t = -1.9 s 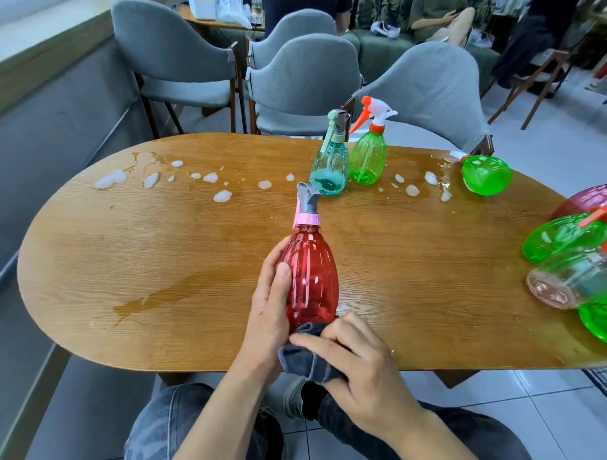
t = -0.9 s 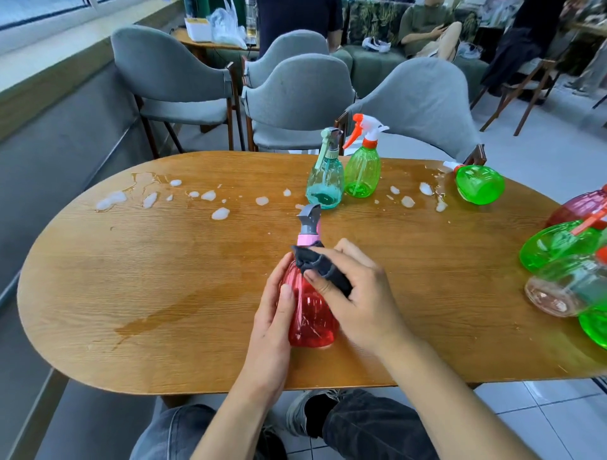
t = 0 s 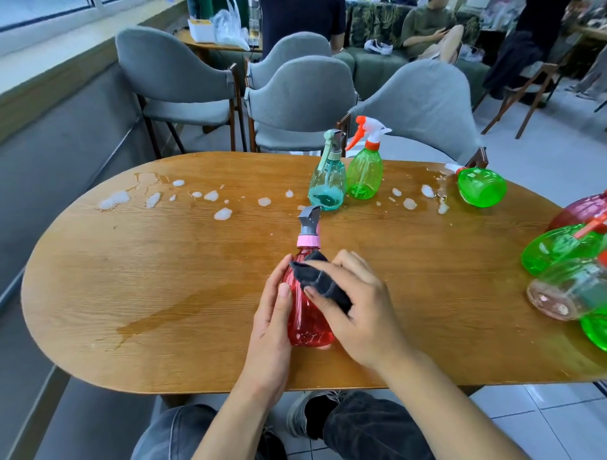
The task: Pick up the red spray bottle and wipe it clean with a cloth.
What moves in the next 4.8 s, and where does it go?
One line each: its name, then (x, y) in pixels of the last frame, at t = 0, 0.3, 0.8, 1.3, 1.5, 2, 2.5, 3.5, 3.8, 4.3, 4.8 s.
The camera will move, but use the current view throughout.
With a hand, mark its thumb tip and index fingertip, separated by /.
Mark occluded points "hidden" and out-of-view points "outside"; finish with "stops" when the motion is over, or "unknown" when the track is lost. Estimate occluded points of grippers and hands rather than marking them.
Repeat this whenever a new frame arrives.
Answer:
dark grey cloth: (322, 281) (311, 354) (352, 318) (320, 268) (316, 298) (350, 281) (326, 314) (318, 320) (361, 324) (325, 266) (355, 302)
right hand: (309, 281)/(304, 257) (318, 354)/(296, 326) (341, 310)/(332, 290) (308, 265)/(306, 249) (306, 304)/(300, 274) (346, 271)/(334, 251) (321, 314)/(310, 288) (315, 324)/(308, 298) (362, 313)/(350, 282) (314, 258)/(311, 235) (353, 301)/(346, 273)

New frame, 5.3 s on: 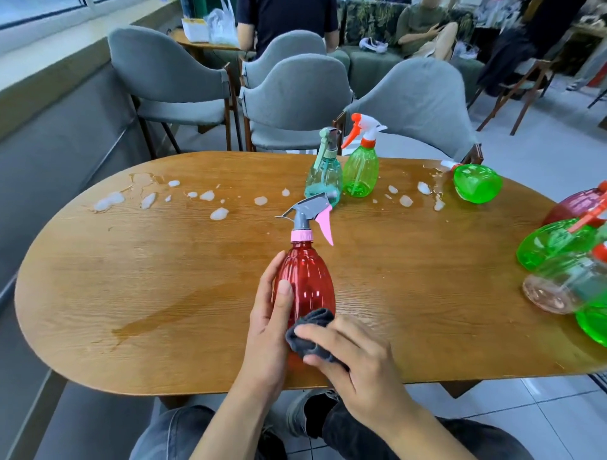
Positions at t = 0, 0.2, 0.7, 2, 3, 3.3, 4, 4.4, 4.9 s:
dark grey cloth: (314, 338) (378, 293) (340, 311) (308, 221) (331, 219) (331, 220) (351, 228) (344, 251) (358, 243)
left hand: (291, 278)/(290, 251) (289, 276)/(287, 251) (287, 276)/(285, 250) (304, 290)/(287, 251) (307, 289)/(288, 252) (305, 288)/(289, 253) (298, 286)/(284, 252) stops
right hand: (308, 346)/(302, 320) (381, 277)/(365, 267) (337, 280)/(317, 288) (302, 235)/(297, 213) (321, 216)/(320, 195) (323, 215)/(322, 196) (335, 221)/(335, 201) (335, 255)/(331, 235) (337, 236)/(332, 219)

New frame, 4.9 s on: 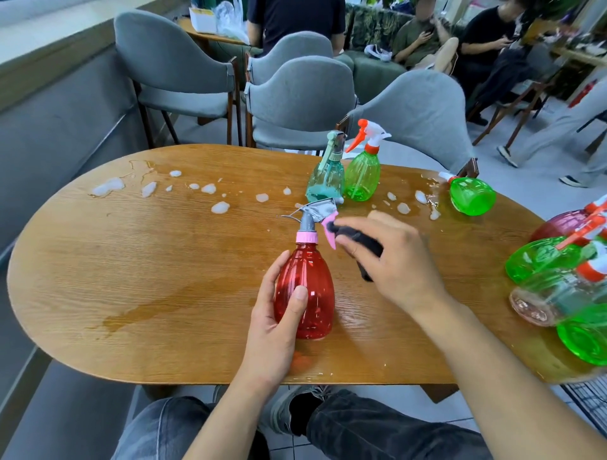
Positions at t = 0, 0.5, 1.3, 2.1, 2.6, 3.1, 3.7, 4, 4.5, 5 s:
red spray bottle with pink trigger: (305, 282) (310, 285) (322, 291) (306, 280) stops
dark grey cloth: (360, 246) (375, 205) (350, 219) (354, 292) (355, 293) (358, 285) (361, 286) (352, 286) (308, 225) (314, 205)
left hand: (302, 285)/(289, 251) (318, 293)/(298, 255) (336, 309)/(315, 260) (279, 275)/(282, 256) (273, 276)/(293, 263) (323, 303)/(298, 266) (309, 291)/(300, 261) (319, 301)/(296, 260) (313, 293)/(288, 251) (319, 295)/(294, 253)
right hand: (341, 237)/(337, 221) (360, 193)/(357, 181) (327, 205)/(322, 212) (362, 263)/(326, 263) (361, 266)/(325, 263) (367, 258)/(337, 256) (367, 255)/(340, 252) (357, 258)/(335, 254) (299, 238)/(294, 222) (303, 216)/(301, 198)

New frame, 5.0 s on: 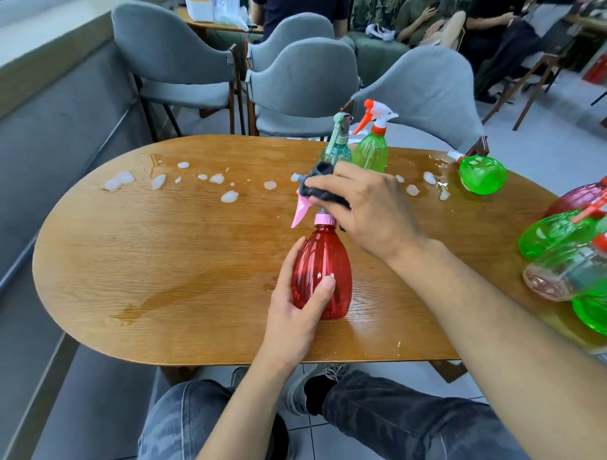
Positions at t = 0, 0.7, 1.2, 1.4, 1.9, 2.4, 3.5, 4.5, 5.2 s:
red spray bottle with pink trigger: (322, 263) (321, 263) (319, 260) (323, 263) (323, 264) (325, 265) (366, 285) (390, 275) (386, 273)
dark grey cloth: (324, 188) (326, 203) (353, 205) (352, 172) (372, 197) (364, 185) (375, 188) (431, 267) (433, 263)
left hand: (333, 276)/(306, 236) (329, 276)/(304, 237) (327, 274)/(302, 235) (332, 275)/(308, 237) (330, 278)/(307, 237) (335, 278)/(311, 237) (376, 303)/(350, 252) (428, 330)/(381, 231) (415, 307)/(382, 227)
right hand: (314, 199)/(311, 181) (313, 217)/(309, 199) (335, 201)/(330, 185) (339, 152)/(331, 149) (341, 181)/(347, 195) (338, 170)/(347, 183) (358, 193)/(355, 173) (417, 232)/(404, 235) (418, 269)/(418, 242)

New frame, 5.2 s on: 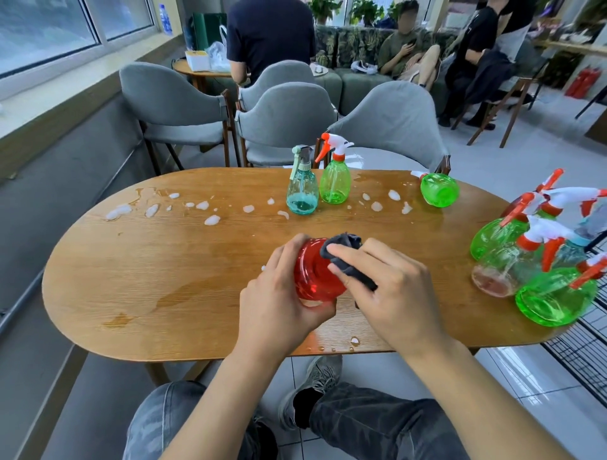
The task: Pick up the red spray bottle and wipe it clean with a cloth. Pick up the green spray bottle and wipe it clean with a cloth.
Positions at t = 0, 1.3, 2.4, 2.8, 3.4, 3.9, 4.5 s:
red spray bottle with pink trigger: (318, 271) (294, 254) (271, 209) stops
dark grey cloth: (349, 260) (341, 257) (359, 271) (369, 263) (463, 274) (448, 249) (451, 245)
left hand: (340, 297)/(313, 235) (319, 284)/(282, 221) (289, 225)/(260, 192) (283, 226)/(250, 200) (415, 237)/(387, 205) (444, 214)/(427, 180) (456, 206)/(448, 183)
right hand: (338, 265)/(336, 244) (328, 237)/(323, 228) (353, 257)/(349, 249) (363, 250)/(359, 241) (464, 255)/(457, 246) (456, 234)/(450, 228) (460, 233)/(454, 227)

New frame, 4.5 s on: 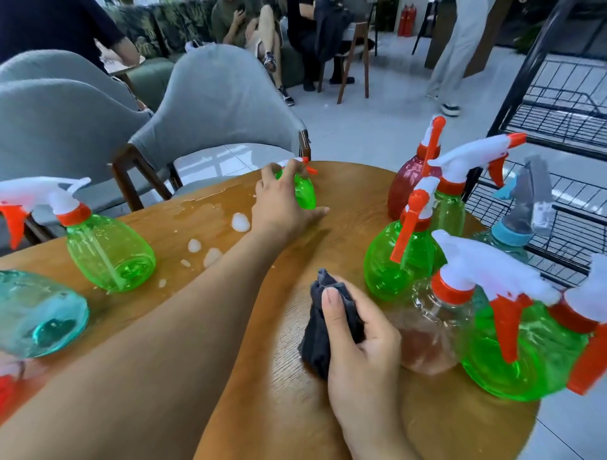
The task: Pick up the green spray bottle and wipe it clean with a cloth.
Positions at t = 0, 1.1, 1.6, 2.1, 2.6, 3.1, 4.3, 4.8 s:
dark grey cloth: (328, 324) hidden hidden outside outside outside hidden outside
green spray bottle with orange trigger: (297, 188) outside outside outside outside outside outside outside

